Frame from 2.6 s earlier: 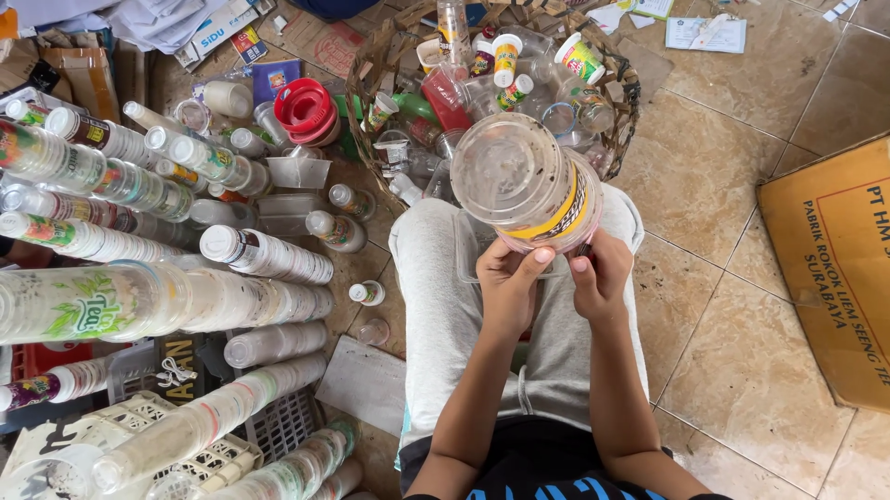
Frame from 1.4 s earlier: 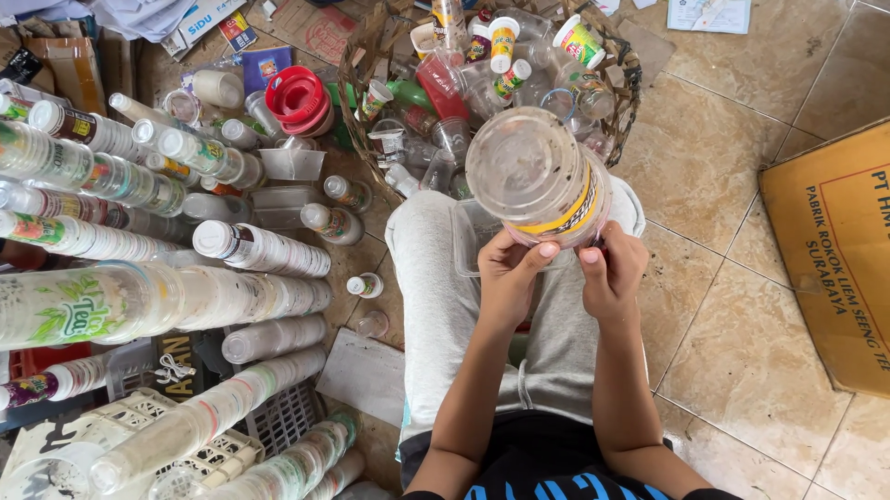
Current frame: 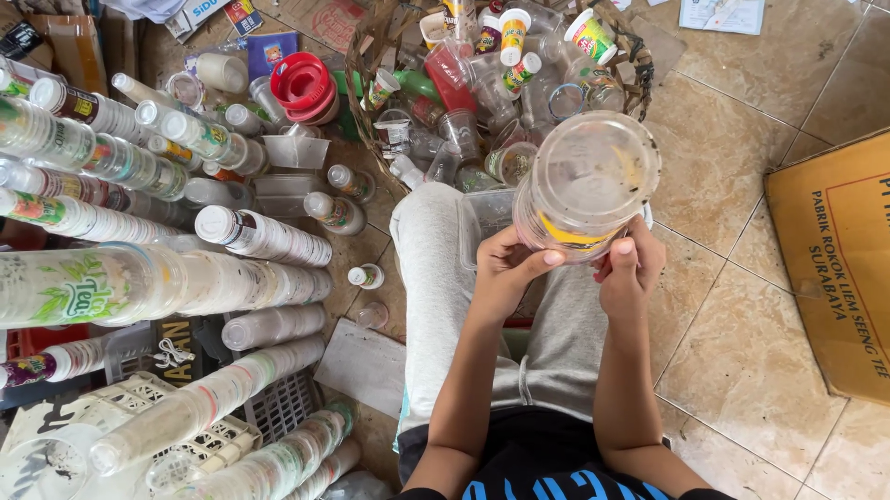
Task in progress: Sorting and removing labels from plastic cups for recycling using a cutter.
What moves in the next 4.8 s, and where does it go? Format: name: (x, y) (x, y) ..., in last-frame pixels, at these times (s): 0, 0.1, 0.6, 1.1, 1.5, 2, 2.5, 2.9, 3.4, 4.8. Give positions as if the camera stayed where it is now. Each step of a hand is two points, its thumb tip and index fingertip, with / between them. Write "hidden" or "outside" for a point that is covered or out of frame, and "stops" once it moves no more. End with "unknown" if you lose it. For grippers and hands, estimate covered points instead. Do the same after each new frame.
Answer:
clear plastic cup with yellow label: (584, 187) (578, 181) (556, 177) (481, 151) (467, 151) (494, 137) (437, 139) (420, 150) (466, 128) (510, 148)
red utility cutter: hidden hidden hidden (565, 253) (557, 225) (563, 220) (540, 216) (544, 216) (562, 223) (590, 222)
left hand: (563, 258)/(556, 246) (562, 251)/(556, 243) (544, 246)/(540, 240) (479, 216)/(476, 218) (470, 218)/(465, 215) (502, 201)/(494, 202) (465, 184)/(467, 194) (456, 194)/(461, 201) (486, 195)/(485, 201) (521, 212)/(516, 204)
right hand: (626, 240)/(607, 253) (618, 243)/(600, 257) (602, 238)/(587, 254) (577, 207)/(553, 226) (583, 212)/(569, 171) (586, 186)/(591, 171) (538, 194)/(510, 188) (514, 209)/(499, 206) (546, 207)/(540, 203) (559, 208)/(571, 212)

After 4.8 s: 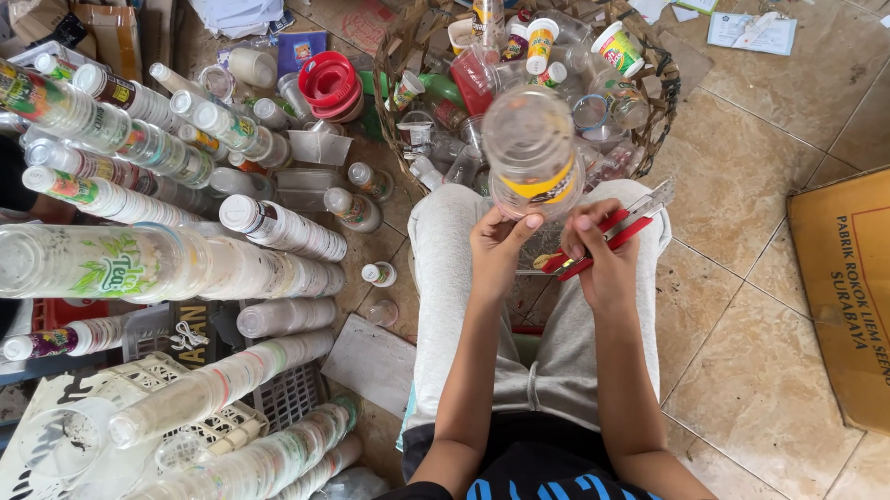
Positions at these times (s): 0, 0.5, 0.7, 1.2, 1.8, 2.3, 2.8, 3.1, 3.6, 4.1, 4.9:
clear plastic cup with yellow label: (534, 156) (523, 183) (527, 202) (516, 222) (537, 226) (546, 228) (575, 201) (565, 191) (559, 195) (548, 214) (548, 194)
red utility cutter: (609, 233) (587, 246) (602, 255) (602, 266) (607, 257) (600, 259) (622, 261) (643, 253) (624, 260) (604, 262) (615, 260)
left hand: (541, 219)/(536, 211) (566, 249)/(556, 233) (580, 254)/(564, 225) (576, 272)/(555, 232) (585, 262)/(576, 224) (594, 267)/(582, 244) (596, 260)/(588, 248) (551, 262)/(551, 245) (574, 264)/(557, 230) (566, 262)/(551, 232) (573, 256)/(566, 244)
right hand: (579, 217)/(591, 222) (587, 259)/(576, 253) (590, 264)/(589, 251) (585, 281)/(587, 258) (600, 259)/(594, 259) (610, 243)/(590, 249) (640, 247)/(616, 249) (628, 247)/(618, 227) (588, 252)/(599, 247) (605, 281)/(588, 260) (611, 266)/(599, 261)

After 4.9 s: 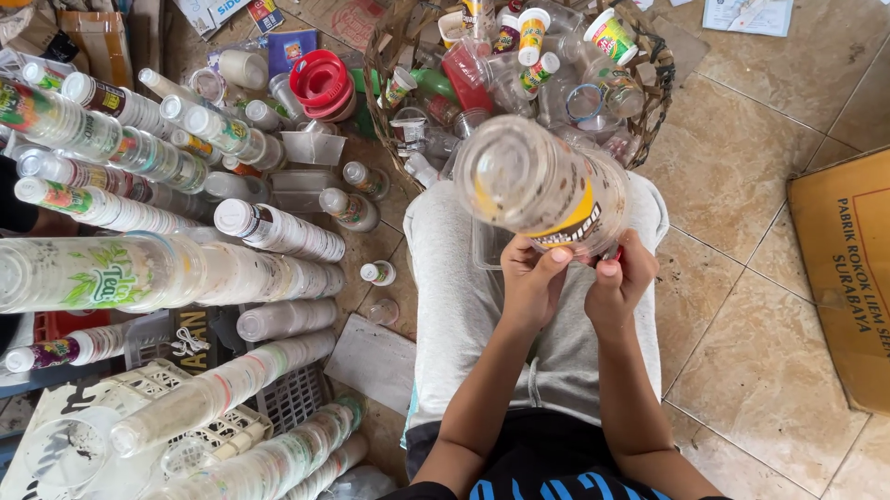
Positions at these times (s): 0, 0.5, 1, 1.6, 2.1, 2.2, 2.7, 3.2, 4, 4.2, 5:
clear plastic cup with yellow label: (542, 190) (543, 189) (548, 190) (559, 194) (545, 183) (542, 180) (552, 186) (552, 182) (528, 172) (516, 163) (507, 161)
red utility cutter: (612, 256) (617, 254) (621, 254) (633, 254) (618, 255) (609, 258) (613, 251) (617, 243) (596, 239) (589, 232) (590, 243)
left hand: (569, 253)/(562, 241) (564, 255)/(555, 242) (564, 258)/(559, 244) (566, 260)/(565, 235) (556, 248)/(556, 240) (551, 247)/(549, 244) (576, 247)/(566, 244) (562, 247)/(555, 240) (540, 231)/(538, 230) (526, 226)/(526, 226) (537, 235)/(523, 199)
right hand: (607, 262)/(596, 257) (611, 255)/(605, 258) (627, 255)/(612, 259) (643, 247)/(626, 257) (618, 262)/(611, 266) (602, 269)/(598, 267) (624, 238)/(604, 257) (623, 236)/(606, 254) (602, 232)/(589, 223) (588, 242)/(596, 196) (574, 243)/(573, 212)

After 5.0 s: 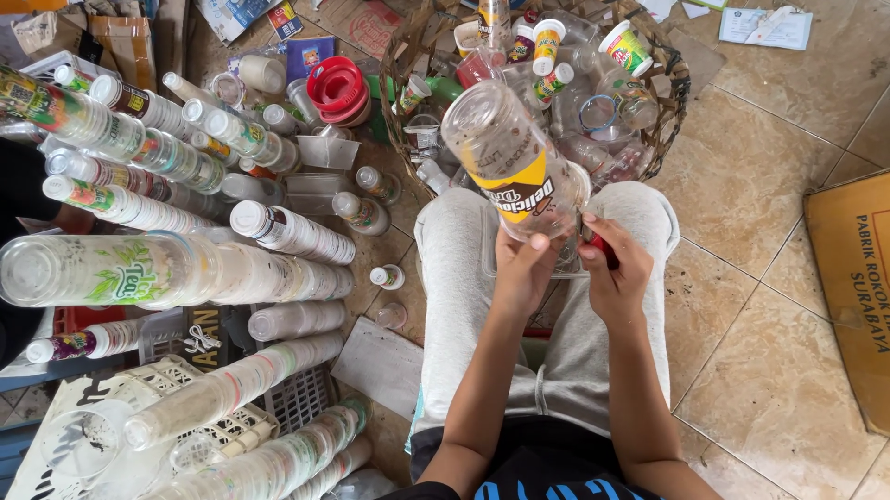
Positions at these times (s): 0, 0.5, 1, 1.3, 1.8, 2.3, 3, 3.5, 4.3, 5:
clear plastic cup with yellow label: (517, 164) (515, 168) (522, 166) (519, 163) (514, 163) (516, 169) (541, 185) (580, 188) (564, 156) (562, 162)
red utility cutter: (598, 246) (594, 250) (597, 250) (598, 249) (593, 238) (589, 253) (606, 247) (645, 251) (628, 263) (620, 243)
left hand: (546, 238)/(533, 202) (568, 236)/(556, 226) (564, 229)/(554, 223) (559, 231)/(550, 227) (550, 232)/(540, 232) (556, 233)/(545, 226) (581, 242)/(569, 229) (601, 254)/(590, 241) (577, 238)/(573, 229) (582, 241)/(578, 232)
right hand: (582, 245)/(581, 215) (582, 249)/(580, 218) (580, 250)/(583, 221) (579, 250)/(586, 222) (579, 226)/(598, 189) (569, 257)/(574, 226) (596, 252)/(606, 213) (615, 237)/(628, 227) (600, 231)/(598, 228) (613, 246)/(596, 239)

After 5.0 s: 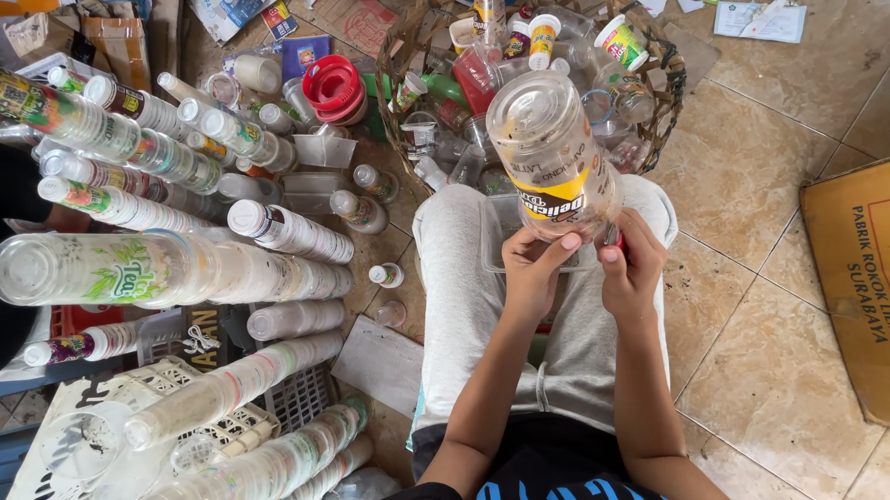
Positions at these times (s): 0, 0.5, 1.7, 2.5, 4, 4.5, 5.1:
clear plastic cup with yellow label: (556, 160) (546, 170) (547, 183) (576, 191) (582, 198) (601, 208) (682, 161)
red utility cutter: (616, 240) (615, 241) (621, 246) (635, 265) (648, 252) (683, 238) (689, 233)
left hand: (578, 239)/(574, 229) (576, 237)/(576, 233) (587, 252)/(577, 244) (584, 265)/(575, 252) (577, 266)/(575, 250) (595, 274)/(602, 264) (549, 231)/(624, 238)
right hand: (608, 243)/(592, 237) (610, 254)/(642, 214) (611, 256)/(606, 238) (643, 252)/(628, 254) (631, 284)/(642, 191) (618, 277)/(657, 186) (708, 251)/(675, 192)

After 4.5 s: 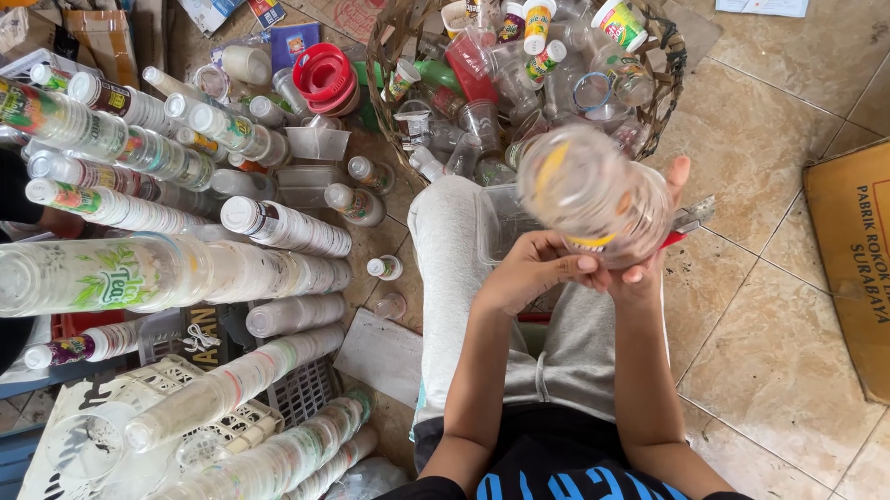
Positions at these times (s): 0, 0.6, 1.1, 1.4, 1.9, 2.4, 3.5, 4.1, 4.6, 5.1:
clear plastic cup with yellow label: (595, 197) (678, 147) (676, 151) (542, 212) (488, 231) (483, 230) (491, 242) (486, 227) (491, 233) (479, 239)
red utility cutter: (679, 226) (686, 220) (667, 239) (628, 261) (599, 227) (592, 259) (594, 244) (575, 251) (583, 236) (574, 257)
left hand: (590, 265)/(597, 255) (542, 223)/(619, 227) (522, 211)/(593, 204) (601, 280)/(533, 194) (555, 247)/(464, 186) (552, 240)/(460, 193) (554, 252)/(498, 198) (536, 221)/(481, 215) (546, 232)/(479, 215) (528, 280)/(445, 226)
right hand: (613, 268)/(653, 173) (705, 238)/(671, 178) (704, 242)/(673, 185) (553, 276)/(612, 187) (593, 231)/(575, 211) (581, 273)/(568, 251) (583, 251)/(571, 241) (560, 255)/(552, 244) (566, 239)/(560, 232) (548, 260)/(545, 248)

